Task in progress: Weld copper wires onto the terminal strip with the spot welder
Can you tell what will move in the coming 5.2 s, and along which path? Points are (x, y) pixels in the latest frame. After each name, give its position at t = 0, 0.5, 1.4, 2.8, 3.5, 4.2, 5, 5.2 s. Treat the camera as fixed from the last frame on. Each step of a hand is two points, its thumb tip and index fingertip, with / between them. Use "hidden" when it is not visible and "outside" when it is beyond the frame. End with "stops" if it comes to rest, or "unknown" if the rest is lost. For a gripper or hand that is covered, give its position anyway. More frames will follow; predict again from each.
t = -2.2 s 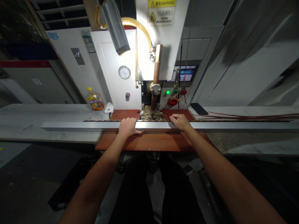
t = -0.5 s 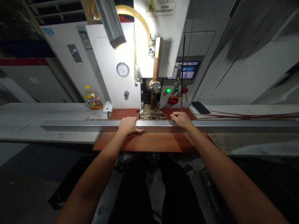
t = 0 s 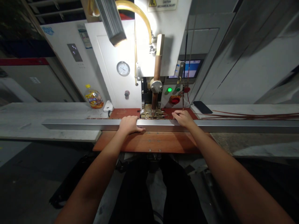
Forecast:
thin dark copper wire: (185, 75) (187, 74) (183, 75) (183, 73) (183, 73) (182, 74) (180, 78) (179, 79)
left hand: (144, 130)/(137, 123) (145, 130)/(137, 123) (145, 131)/(138, 120) (139, 128)/(130, 122) (138, 129)/(130, 122) stops
right hand: (172, 113)/(175, 119) (170, 113)/(173, 119) (162, 115)/(165, 120) (162, 115)/(162, 120) (162, 115)/(163, 120) (163, 116)/(163, 121) (164, 117)/(164, 122) (164, 117)/(165, 123)

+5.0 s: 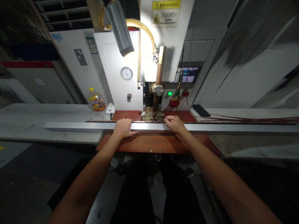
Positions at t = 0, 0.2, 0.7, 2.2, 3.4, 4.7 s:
left hand: (139, 132)/(132, 125) (139, 132)/(132, 125) (139, 132)/(132, 125) (142, 132)/(135, 125) (144, 132)/(137, 125) (145, 132)/(138, 125)
right hand: (165, 119)/(165, 124) (165, 119)/(166, 125) (166, 119)/(167, 125) (169, 119)/(172, 125) (171, 119)/(174, 125) (172, 118)/(173, 124)

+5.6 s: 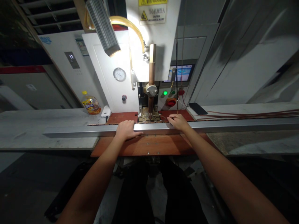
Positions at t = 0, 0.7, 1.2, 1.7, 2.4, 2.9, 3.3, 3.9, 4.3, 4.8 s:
thin dark copper wire: (177, 82) (177, 80) (175, 80) (182, 76) (179, 76) stops
left hand: (143, 133)/(134, 126) (143, 133)/(134, 126) (144, 132)/(134, 126) (144, 132)/(134, 126) (143, 132)/(134, 126) (141, 134)/(137, 123) (134, 135)/(131, 121) (134, 134)/(129, 125) stops
right hand: (167, 118)/(168, 123) (168, 117)/(168, 122) (168, 116)/(169, 121) (162, 116)/(166, 121) (159, 117)/(160, 122) stops

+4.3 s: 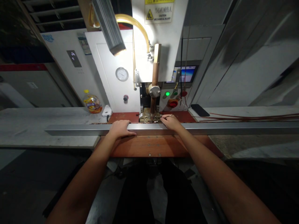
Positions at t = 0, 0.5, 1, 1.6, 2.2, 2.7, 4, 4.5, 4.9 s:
thin dark copper wire: (181, 78) (181, 79) (181, 79) (181, 78) (180, 79) (179, 81) (176, 84) stops

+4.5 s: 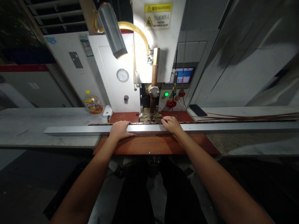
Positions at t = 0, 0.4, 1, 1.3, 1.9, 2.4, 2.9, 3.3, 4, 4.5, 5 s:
left hand: (136, 134)/(130, 126) (136, 134)/(130, 126) (138, 134)/(131, 126) (138, 134)/(132, 125) (139, 135)/(132, 126) (140, 135)/(134, 125) (141, 135)/(134, 125) stops
right hand: (162, 120)/(162, 125) (162, 120)/(163, 125) (164, 120)/(165, 125) (164, 120)/(166, 125) (165, 119)/(168, 126) (167, 120)/(168, 125) (168, 119)/(170, 125) stops

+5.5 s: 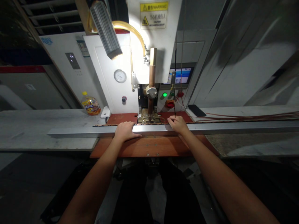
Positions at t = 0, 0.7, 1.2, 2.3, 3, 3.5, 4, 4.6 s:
thin dark copper wire: (175, 85) (175, 85) (174, 85) (174, 85) (179, 80) (176, 82) (175, 82) (174, 83)
left hand: (141, 136)/(134, 127) (141, 136)/(135, 127) (142, 136)/(135, 127) (142, 135)/(134, 127) (142, 135)/(135, 127) (142, 136)/(135, 127) (139, 137)/(133, 125) (132, 135)/(124, 127)
right hand: (168, 119)/(169, 124) (168, 118)/(169, 124) (168, 118)/(168, 123) (167, 118)/(169, 123) (160, 118)/(163, 123) (159, 119)/(160, 124) stops

